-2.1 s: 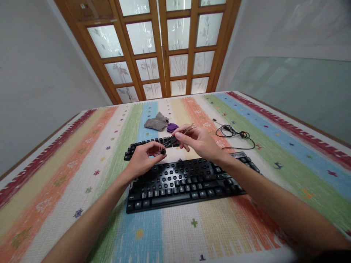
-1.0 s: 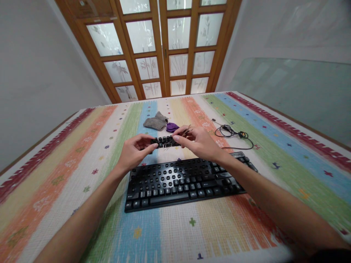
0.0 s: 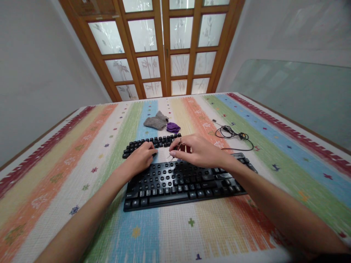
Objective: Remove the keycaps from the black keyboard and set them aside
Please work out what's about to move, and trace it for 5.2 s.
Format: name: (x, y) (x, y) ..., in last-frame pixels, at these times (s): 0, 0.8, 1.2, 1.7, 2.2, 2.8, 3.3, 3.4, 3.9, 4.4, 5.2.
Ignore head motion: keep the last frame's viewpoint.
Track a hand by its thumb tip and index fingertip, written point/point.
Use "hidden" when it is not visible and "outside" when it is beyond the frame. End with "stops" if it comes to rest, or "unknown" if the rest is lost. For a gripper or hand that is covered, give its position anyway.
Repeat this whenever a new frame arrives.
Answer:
wire keycap puller with black handle: (176, 149) (177, 151) (178, 150) (177, 151) (177, 151) (185, 164) (185, 170) (184, 171) (177, 163) (182, 161) (187, 165)
black keycap: hidden hidden hidden hidden hidden hidden hidden hidden (174, 179) (171, 174) (173, 167)
left hand: (151, 156)/(158, 156) (155, 160)/(159, 162) (155, 155)/(156, 156) (156, 152)/(156, 152) (154, 152)/(154, 152) (154, 151)/(153, 152) (171, 174)/(167, 168) (171, 173)/(167, 168) (169, 173)/(167, 168) (173, 184)/(179, 165) (175, 173)/(174, 162)
right hand: (171, 154)/(169, 154) (171, 156)/(169, 157) (171, 156)/(170, 157) (171, 156)/(171, 157) (171, 158)/(170, 159) (180, 169)/(180, 169) (179, 173)/(181, 176) (178, 172)/(179, 177) (172, 160)/(177, 170) (179, 156)/(182, 163) (190, 163)/(184, 163)

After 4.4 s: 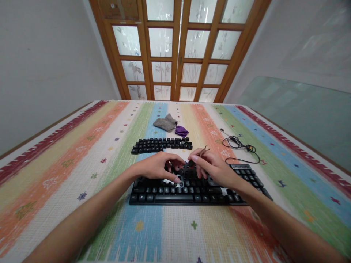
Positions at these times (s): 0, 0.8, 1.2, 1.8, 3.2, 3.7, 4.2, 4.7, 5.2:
wire keycap puller with black handle: (192, 162) (197, 166) (196, 167) (198, 166) (208, 155) (202, 171) (196, 172) (192, 176) (190, 165)
black keycap: (180, 173) (182, 167) (182, 165) (183, 165) (174, 153) (169, 141) (170, 143) (164, 135) hidden
left hand: (181, 183)/(187, 167) (184, 174)/(183, 163) (186, 172)/(183, 161) (186, 169)/(184, 164) (181, 158)/(177, 154) (173, 147)/(170, 138) (171, 146)/(175, 144) (165, 138)/(168, 136) (166, 147)/(169, 148)
right hand: (191, 157)/(191, 165) (201, 165)/(194, 164) (198, 168)/(191, 166) (200, 168)/(193, 166) (213, 156)/(205, 153) (197, 172)/(199, 181) (193, 172)/(192, 178) (189, 181)/(188, 182) (186, 167)/(189, 174)

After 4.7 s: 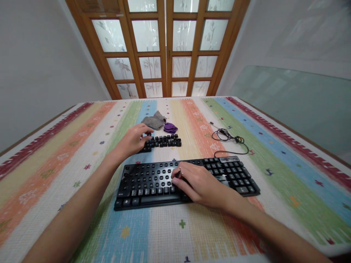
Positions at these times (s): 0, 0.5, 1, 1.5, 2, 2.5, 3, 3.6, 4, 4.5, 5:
wire keycap puller with black handle: (178, 175) (176, 164) (176, 163) (176, 163) (178, 158) (184, 158) (185, 157) (187, 155) (188, 164) (193, 165) (188, 169)
black keycap: hidden hidden hidden hidden (176, 177) (174, 171) (173, 165) (163, 151) (158, 150) stops
left hand: (150, 137)/(154, 135) (153, 146)/(157, 147) (156, 152)/(157, 152) (154, 151)/(155, 151) (169, 172)/(169, 171) (176, 182)/(178, 171) (175, 172)/(179, 163) (164, 155)/(163, 153) (158, 152)/(157, 152) (158, 151)/(156, 150) (157, 151)/(155, 149)
right hand: (173, 181)/(174, 182) (171, 166)/(175, 173) (170, 166)/(174, 173) (171, 166)/(176, 174) (174, 160)/(177, 169) (185, 153)/(182, 161) (187, 152)/(181, 158) (185, 151)/(185, 160) (183, 167)/(183, 171) (187, 168)/(189, 173) (182, 175)/(182, 175)

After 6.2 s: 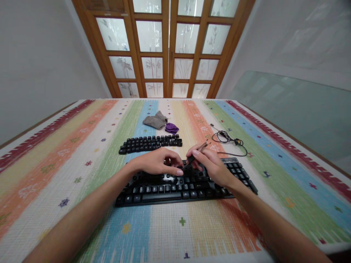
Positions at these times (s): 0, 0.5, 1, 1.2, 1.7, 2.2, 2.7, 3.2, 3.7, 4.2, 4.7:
wire keycap puller with black handle: (191, 158) (191, 160) (192, 155) (192, 154) (197, 164) (191, 172) (190, 158) (193, 156) stops
black keycap: (182, 169) (178, 166) (180, 157) (179, 157) (168, 150) (167, 152) (166, 152) (164, 148) (164, 148) hidden hidden
black keycap: hidden hidden hidden hidden hidden hidden (187, 177) (187, 176) (186, 172) (182, 162) (181, 161)
left hand: (183, 176)/(183, 172) (181, 175)/(181, 166) (180, 164)/(181, 157) (180, 162)/(180, 157) (170, 156)/(170, 153) (168, 154)/(171, 156) (167, 155)/(168, 155) (163, 150)/(166, 151) (163, 149)/(166, 149) (181, 160)/(185, 150) (181, 169)/(186, 156)
right hand: (193, 151)/(187, 159) (193, 156)/(186, 161) (195, 151)/(194, 163) (193, 150)/(189, 157) (191, 168)/(192, 174) (185, 180)/(186, 181) (185, 161)/(187, 170) (188, 154)/(190, 165) (189, 154)/(189, 163) (195, 152)/(190, 161) (195, 153)/(188, 158)

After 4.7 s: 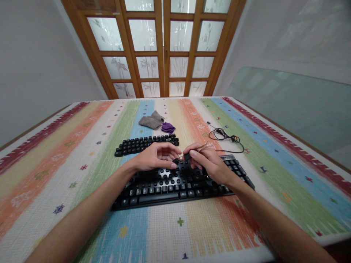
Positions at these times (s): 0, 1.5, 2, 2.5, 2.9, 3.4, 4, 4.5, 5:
wire keycap puller with black handle: (188, 156) (201, 163) (201, 166) (188, 175) (190, 159) (190, 156) (193, 154) (192, 150) (191, 149)
black keycap: (176, 161) (165, 155) (165, 152) (165, 151) (165, 150) (165, 148) hidden hidden hidden
black keycap: hidden hidden hidden hidden hidden (188, 176) (182, 163) (177, 156) (177, 153)
left hand: (177, 169)/(181, 155) (167, 154)/(168, 157) (165, 153)/(166, 155) (166, 152)/(165, 154) (165, 150)/(165, 152) (165, 149)/(166, 151) (179, 151)/(181, 147) (180, 164)/(180, 150) (180, 158)/(179, 153)
right hand: (190, 152)/(183, 158) (196, 170)/(196, 173) (195, 175)/(192, 173) (183, 184)/(185, 184) (184, 165)/(190, 172) (184, 160)/(189, 170) (194, 149)/(187, 155) (195, 146)/(187, 149) (193, 145)/(186, 146)

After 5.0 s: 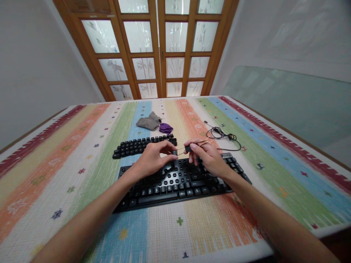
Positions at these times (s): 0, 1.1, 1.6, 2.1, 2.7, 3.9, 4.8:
wire keycap puller with black handle: (189, 148) (196, 144) (231, 152) (230, 159) (204, 172) (200, 174) (201, 178)
black keycap: (174, 153) (170, 147) stops
left hand: (178, 158)/(176, 153) (170, 149)/(172, 147) (168, 149)/(168, 150) (169, 148)/(168, 149) (193, 182)/(192, 179) (196, 179)/(192, 180) (196, 179)/(193, 179)
right hand: (190, 145)/(183, 146) (197, 141)/(191, 142) (232, 143)/(222, 151) (229, 156)/(224, 168) (201, 178)/(200, 179) (202, 178)/(203, 177) (205, 177)/(202, 176)

